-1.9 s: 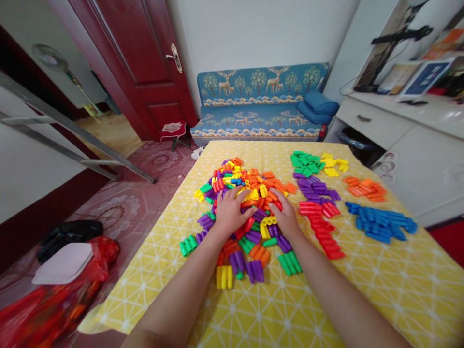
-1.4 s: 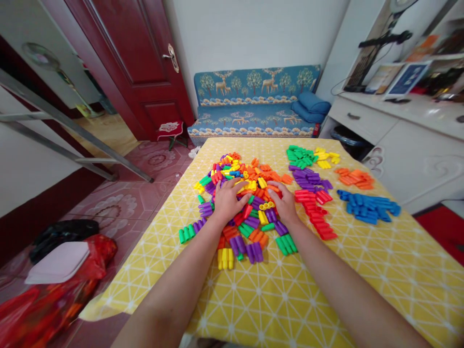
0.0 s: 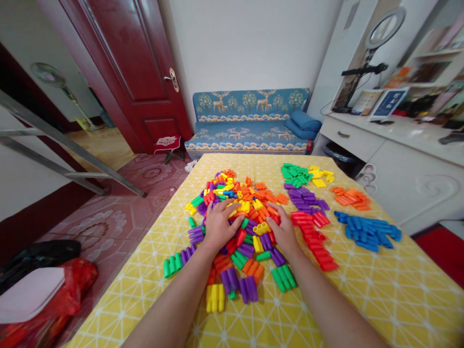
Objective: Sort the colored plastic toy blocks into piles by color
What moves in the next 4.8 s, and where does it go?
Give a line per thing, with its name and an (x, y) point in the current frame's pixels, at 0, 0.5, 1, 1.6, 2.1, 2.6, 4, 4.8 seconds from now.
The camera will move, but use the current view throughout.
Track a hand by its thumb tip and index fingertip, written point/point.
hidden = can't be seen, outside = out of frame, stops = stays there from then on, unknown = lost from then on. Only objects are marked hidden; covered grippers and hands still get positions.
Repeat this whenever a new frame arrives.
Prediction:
orange toy block: (272, 211) (255, 220) (242, 232) (340, 185) hidden hidden hidden hidden
orange toy block: hidden hidden hidden (257, 227) (257, 227) (257, 227) (327, 229) (355, 199)
right hand: (268, 217)/(268, 204) (252, 226)/(248, 212) (239, 231)/(236, 226) (342, 181)/(343, 183) (329, 188)/(325, 183) (254, 246)/(253, 215) (328, 228)/(330, 225) (358, 202)/(363, 202)

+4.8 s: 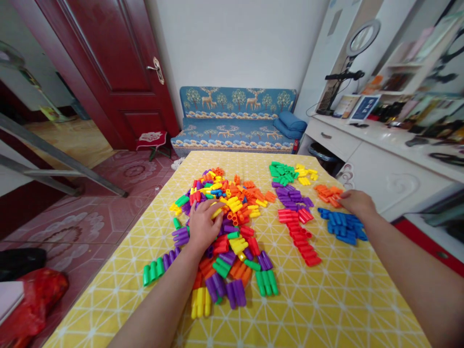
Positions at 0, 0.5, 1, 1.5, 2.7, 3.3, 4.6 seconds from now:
yellow toy block: (234, 204) (234, 204) (234, 204) (246, 204) hidden (315, 180) (315, 180)
yellow toy block: (254, 211) (254, 211) (254, 211) (254, 211) (254, 211) (254, 211) (258, 222)
right hand: (339, 200)/(343, 199) (262, 201)/(260, 192) (228, 192)/(235, 179) (242, 208)/(243, 195) unknown

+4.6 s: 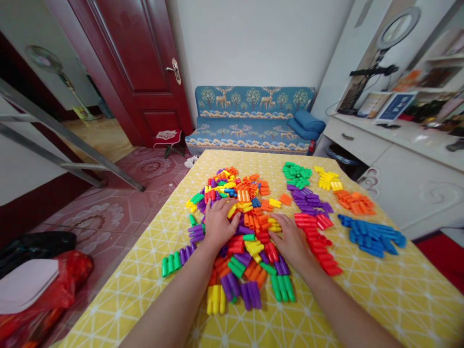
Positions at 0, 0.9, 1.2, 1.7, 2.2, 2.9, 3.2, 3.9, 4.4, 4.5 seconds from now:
yellow toy block: (274, 224) (277, 223) (279, 223) (327, 183) (338, 186) stops
red toy block: (323, 221) (323, 221) (323, 221) (323, 221) (323, 221) (324, 231) (324, 235) (334, 237) (337, 241) (337, 241)
right hand: (273, 231)/(268, 215) (279, 229)/(273, 215) (281, 231)/(277, 217) (328, 188)/(329, 181) (314, 194)/(315, 188) (304, 233)/(301, 219) (312, 231)/(310, 229) (322, 229)/(325, 222) (273, 230)/(269, 214) (266, 231)/(261, 213)

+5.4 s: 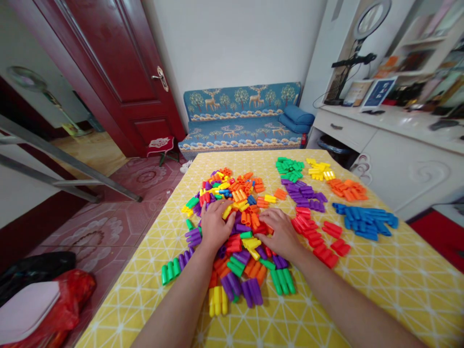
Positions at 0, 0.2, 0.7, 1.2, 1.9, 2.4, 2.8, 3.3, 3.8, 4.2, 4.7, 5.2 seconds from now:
bunch of red toy blocks: (261, 229) (261, 230) (261, 229) (263, 231) (267, 228) (278, 222) (338, 223) (348, 223) (333, 226) (331, 227) stops
right hand: (258, 234)/(255, 220) (260, 236)/(254, 220) (262, 235)/(254, 214) (259, 234)/(255, 222) (265, 230)/(257, 218) (275, 220)/(273, 215) (325, 219)/(329, 217) (337, 216)/(339, 212) (328, 219)/(320, 213) (318, 220)/(307, 217) (287, 224)/(277, 215) (247, 219)/(236, 205)

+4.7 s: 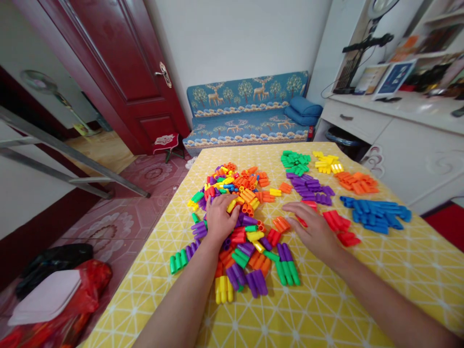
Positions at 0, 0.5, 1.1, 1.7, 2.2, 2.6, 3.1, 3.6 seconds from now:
bunch of orange toy blocks: (249, 198) (247, 203) (253, 201) (265, 210) (262, 208) (279, 201) (367, 169) (353, 180)
right hand: (292, 217)/(282, 208) (251, 213)/(240, 199) (253, 202)/(251, 196) (257, 195)/(258, 201) (253, 198)/(256, 205) (269, 188)/(270, 186) (366, 172)/(369, 171) (348, 166)/(344, 172)

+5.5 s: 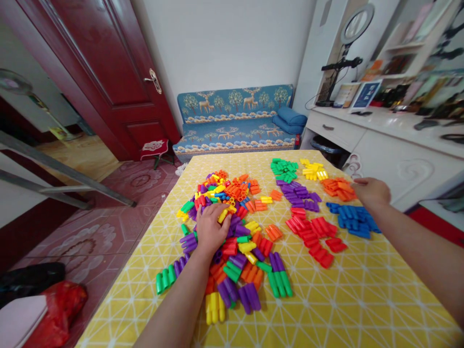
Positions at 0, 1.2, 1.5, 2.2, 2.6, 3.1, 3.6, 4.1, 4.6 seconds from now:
small yellow toy block: (266, 199) (265, 208) (264, 210) (247, 213) (245, 215) (250, 214) hidden hidden hidden
orange toy block: hidden (253, 211) (253, 211) (236, 210) (236, 213) (236, 210) (242, 213) (244, 210) (245, 204)
right hand: (346, 180)/(345, 182) (262, 210)/(261, 206) (258, 211)/(259, 205) (241, 215)/(241, 207) (239, 217)/(237, 211) (246, 212)/(242, 203) (243, 212)/(236, 205) (245, 209)/(244, 203) (246, 207)/(249, 202)

